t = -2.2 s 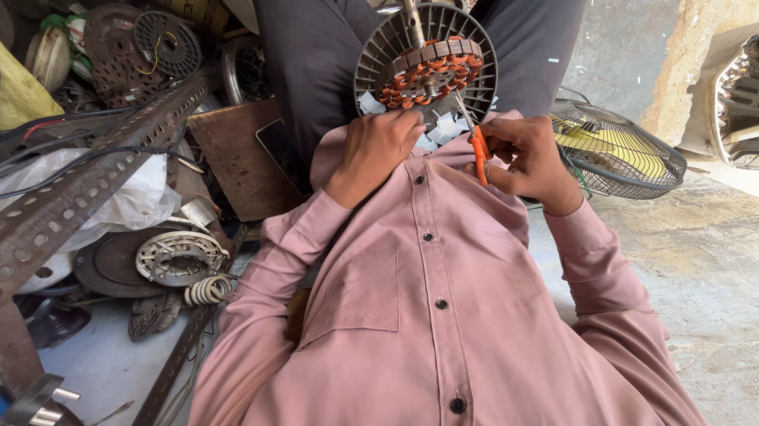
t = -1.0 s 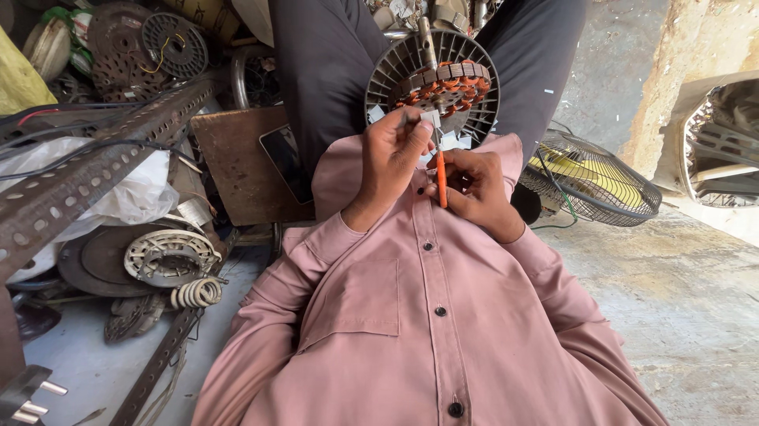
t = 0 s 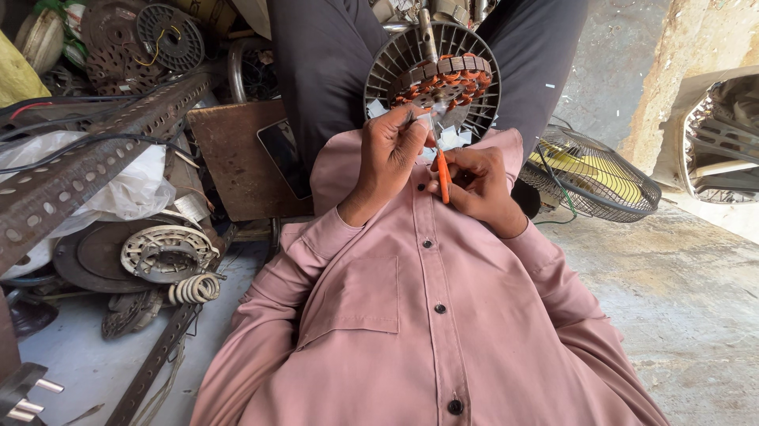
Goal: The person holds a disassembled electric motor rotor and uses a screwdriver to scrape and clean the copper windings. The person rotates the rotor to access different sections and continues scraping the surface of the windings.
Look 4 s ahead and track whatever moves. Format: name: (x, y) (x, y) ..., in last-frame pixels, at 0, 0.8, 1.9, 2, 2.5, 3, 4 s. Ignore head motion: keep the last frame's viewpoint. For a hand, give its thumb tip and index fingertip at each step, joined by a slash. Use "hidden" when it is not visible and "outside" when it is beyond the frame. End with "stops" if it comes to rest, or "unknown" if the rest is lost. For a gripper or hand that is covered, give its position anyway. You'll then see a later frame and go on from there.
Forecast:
orange-handled scissors: (441, 159) (465, 176) (494, 155) (496, 152) (481, 157) (453, 163) (459, 167)
small white insulation paper piece: (425, 120) (437, 146) hidden hidden hidden hidden hidden
left hand: (423, 121)/(433, 125) (437, 155)/(431, 141) (380, 108)/(374, 106) (400, 132)/(396, 118) (422, 134)/(421, 126) (434, 128)/(435, 136) (430, 137)/(424, 132)
right hand: (429, 185)/(432, 169) (477, 200)/(465, 183) (492, 184)/(495, 161) (493, 180)/(495, 159) (483, 177)/(477, 155) (444, 194)/(446, 169) (454, 194)/(455, 177)

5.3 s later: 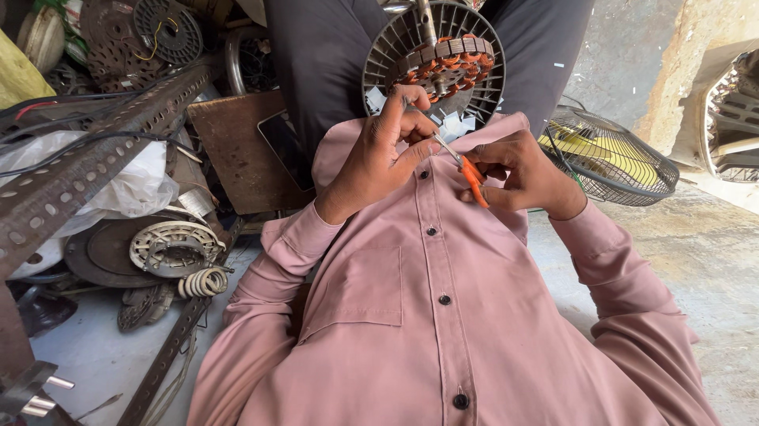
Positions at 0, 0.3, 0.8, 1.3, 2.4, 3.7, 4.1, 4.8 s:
orange-handled scissors: (465, 167) (466, 164) (490, 150) (504, 133) (452, 155) (446, 151) (446, 149) (466, 168)
small white insulation paper piece: (432, 134) (434, 132) (400, 117) hidden hidden hidden hidden hidden
small white insulation paper piece: hidden hidden hidden hidden (440, 110) (433, 110) (432, 107) (439, 140)
left hand: (438, 142)/(423, 105) (439, 139)/(425, 104) (405, 120)/(396, 105) (421, 143)/(417, 121) (433, 115)/(438, 120) (431, 112)/(435, 117) (432, 112)/(431, 117) (437, 142)/(429, 141)
right hand: (481, 185)/(464, 176) (477, 186)/(469, 180) (489, 170)/(484, 152) (494, 158)/(501, 137) (440, 184)/(446, 159) (431, 182)/(438, 158) (433, 175)/(435, 158) (468, 197)/(459, 172)

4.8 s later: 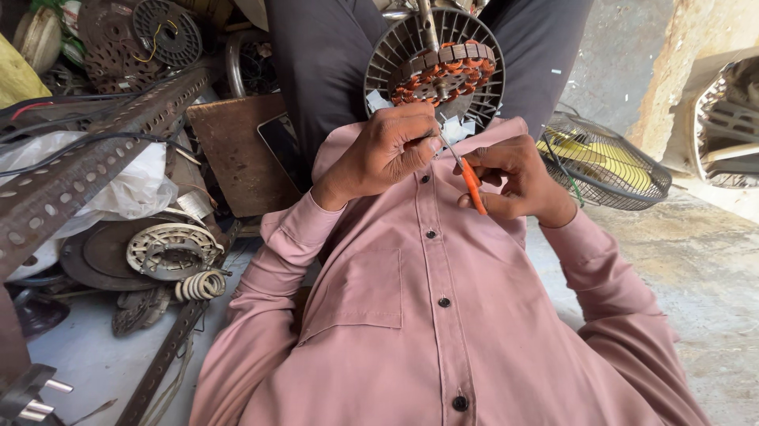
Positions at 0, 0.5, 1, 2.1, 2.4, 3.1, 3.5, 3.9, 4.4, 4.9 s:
orange-handled scissors: (466, 170) (470, 171) (470, 170) (511, 135) (510, 135) (450, 158) (453, 150) (450, 154) (450, 155) (459, 155)
left hand: (438, 143)/(429, 143) (440, 146)/(429, 149) (440, 145)/(429, 149) (447, 144)/(450, 117) (449, 137)/(440, 131) (430, 107)/(430, 122) (437, 124)/(440, 137) (433, 112)/(441, 124) (432, 115)/(439, 124) (425, 112)/(423, 128)
right hand: (467, 199)/(459, 174) (471, 195)/(467, 177) (471, 194)/(468, 177) (501, 160)/(508, 139) (499, 162)/(505, 137) (438, 186)/(440, 165) (441, 179)/(442, 152) (439, 187)/(442, 164) (438, 189)/(441, 164) (448, 185)/(450, 165)

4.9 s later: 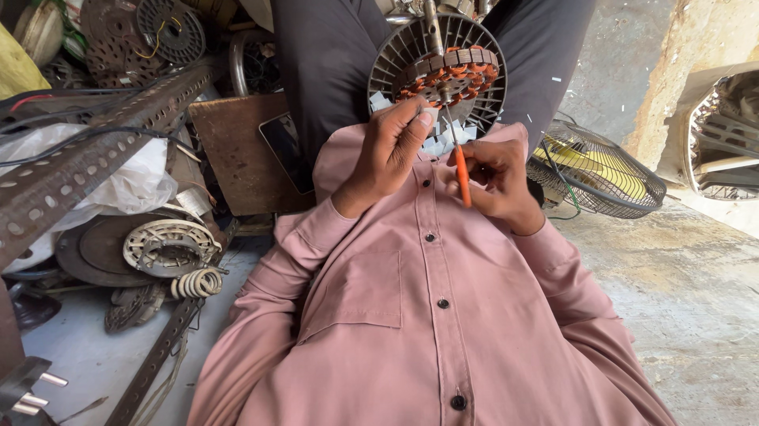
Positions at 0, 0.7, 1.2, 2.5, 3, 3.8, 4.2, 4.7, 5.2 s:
orange-handled scissors: (459, 157) (471, 177) (472, 175) (513, 141) (510, 140) (447, 160) (446, 161) (446, 157) (449, 152)
small white insulation paper piece: (431, 114) (443, 147) (443, 146) hidden hidden hidden hidden hidden hidden
left hand: (427, 113)/(425, 128) (441, 156)/(415, 158) (442, 155)/(420, 156) (438, 149)/(430, 139) (438, 144)/(423, 140) (433, 110)/(435, 118) (432, 110)/(436, 120) (426, 109)/(434, 122) (432, 116)/(439, 116)
right hand: (447, 186)/(450, 167) (483, 198)/(469, 184) (488, 197)/(476, 189) (499, 169)/(507, 146) (499, 170)/(505, 144) (438, 191)/(439, 168) (436, 191)/(436, 170) (436, 188)/(437, 169) (436, 179)/(440, 163)

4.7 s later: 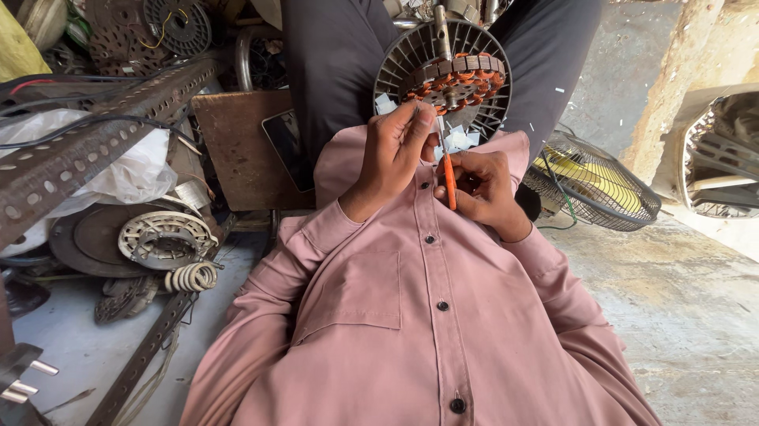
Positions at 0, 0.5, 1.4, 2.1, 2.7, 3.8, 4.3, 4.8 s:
orange-handled scissors: (447, 162) (450, 158) (451, 163) (451, 158) (471, 171) (475, 172) (476, 172) (485, 166)
small white insulation paper piece: (435, 120) (440, 119) (443, 120) (441, 128) (450, 137) (448, 141) (448, 140) (434, 144)
left hand: (430, 113)/(438, 127) (436, 121)/(443, 121) (439, 124)/(444, 127) (443, 131)/(447, 138) (450, 140)/(442, 132) (453, 143)/(439, 139) (452, 144)/(443, 138) (433, 138)/(428, 133)
right hand: (436, 193)/(438, 174) (436, 184)/(440, 168) (438, 191)/(434, 171) (438, 185)/(436, 166) (471, 194)/(469, 175) (481, 192)/(482, 183) (484, 190)/(479, 181) (488, 183)/(482, 162)

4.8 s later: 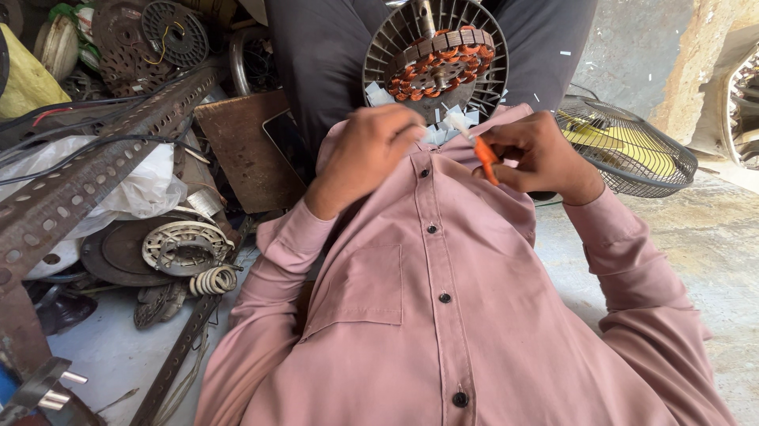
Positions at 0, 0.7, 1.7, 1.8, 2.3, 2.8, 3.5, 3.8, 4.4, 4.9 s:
orange-handled scissors: (482, 150) (505, 129) (498, 134) (498, 134) (461, 159) (450, 150) (446, 148) (446, 147) (455, 156) (457, 159)
small white insulation paper piece: hidden hidden hidden hidden (436, 113) (432, 108) (428, 108) (425, 107) (420, 120) (427, 123)
left hand: (421, 129)/(416, 123) (394, 113)/(392, 108) (429, 136)/(432, 138) (432, 137)/(430, 132) (432, 112)/(436, 120) (429, 111)/(430, 128) (428, 111)/(426, 128) (427, 110)/(426, 123) (418, 115)/(408, 116) (429, 124)/(416, 123)
right hand: (486, 167)/(478, 146) (501, 159)/(502, 131) (503, 158)/(499, 136) (505, 157)/(500, 137) (461, 183)/(459, 159) (437, 182)/(441, 155) (434, 180)/(437, 154) (436, 174)/(440, 155) (459, 178)/(453, 165) (460, 185)/(454, 167)

